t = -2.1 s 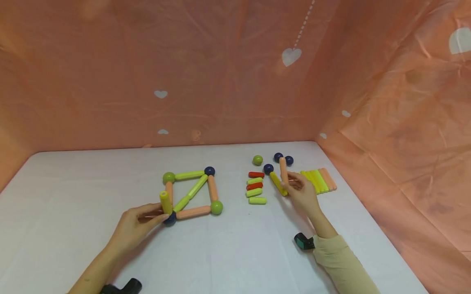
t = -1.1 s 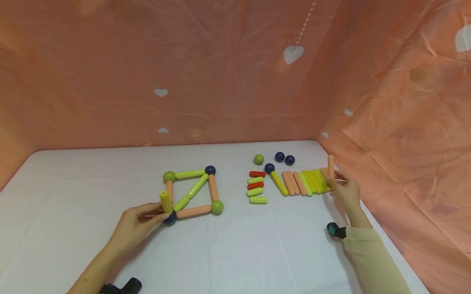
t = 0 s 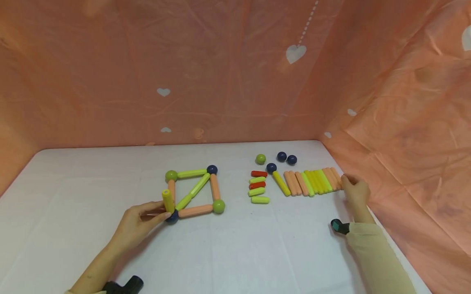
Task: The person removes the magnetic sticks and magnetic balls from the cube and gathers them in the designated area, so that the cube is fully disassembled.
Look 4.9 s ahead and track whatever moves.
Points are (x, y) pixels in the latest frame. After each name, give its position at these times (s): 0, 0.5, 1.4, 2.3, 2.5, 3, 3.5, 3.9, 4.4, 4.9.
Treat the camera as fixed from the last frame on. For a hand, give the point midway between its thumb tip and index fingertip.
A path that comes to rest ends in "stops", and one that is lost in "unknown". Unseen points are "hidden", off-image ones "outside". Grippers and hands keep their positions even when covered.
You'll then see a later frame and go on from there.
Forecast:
long yellow magnetic stick: (168, 201) (168, 201) (168, 201) (169, 202) (168, 202) (174, 198) (198, 186) (228, 182) (258, 178) (276, 184)
right hand: (341, 175) (311, 169) (234, 179) (171, 202) (167, 206) (170, 206) (193, 193) (222, 190) (253, 184) (273, 188)

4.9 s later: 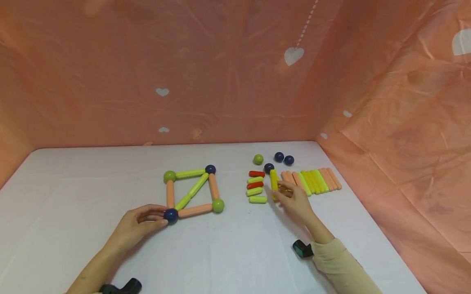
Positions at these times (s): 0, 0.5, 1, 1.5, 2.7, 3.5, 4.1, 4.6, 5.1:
green magnetic ball: (218, 206) (218, 206) (218, 206) (218, 206) (217, 205) (217, 206) (224, 203) (230, 203) (245, 165)
left hand: (165, 215) (165, 215) (165, 214) (166, 215) (184, 208) (193, 210) (191, 212) stops
right hand: (271, 188) (275, 194) (279, 195) (267, 190) (213, 204) (208, 207) (213, 207) (216, 203) (238, 164)

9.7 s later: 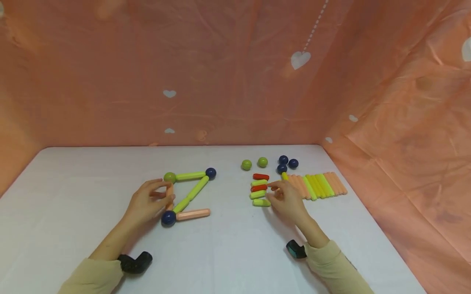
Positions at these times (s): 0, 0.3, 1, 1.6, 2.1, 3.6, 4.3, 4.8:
long peach magnetic stick: (194, 215) (194, 215) (193, 215) (204, 213) (242, 192) (343, 173) (340, 179) (341, 180)
left hand: (169, 191) (170, 204) (172, 208) (174, 208) (174, 208) (174, 207) (173, 208) (171, 209)
right hand: (263, 192) (231, 199) (197, 215) (207, 211) (245, 193) (345, 177) (346, 183) (326, 175)

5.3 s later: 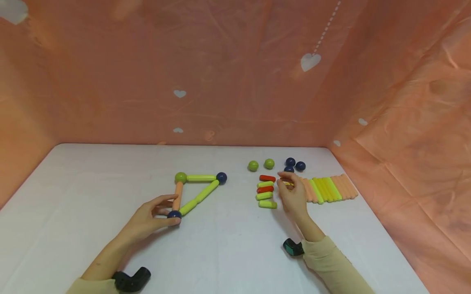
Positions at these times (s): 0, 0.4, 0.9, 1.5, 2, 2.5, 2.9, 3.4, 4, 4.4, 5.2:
dark blue magnetic ball: (174, 217) (176, 219) (182, 222) (183, 222) (184, 223) (196, 217) (201, 214) (200, 221) (239, 182) (249, 161) (253, 155)
left hand: (177, 208) (176, 209) (172, 192) (180, 181) stops
right hand: (276, 177) (244, 182) (216, 197) (178, 222) (176, 223) (179, 215) (187, 209) (187, 208) (229, 178) (244, 159) (250, 153)

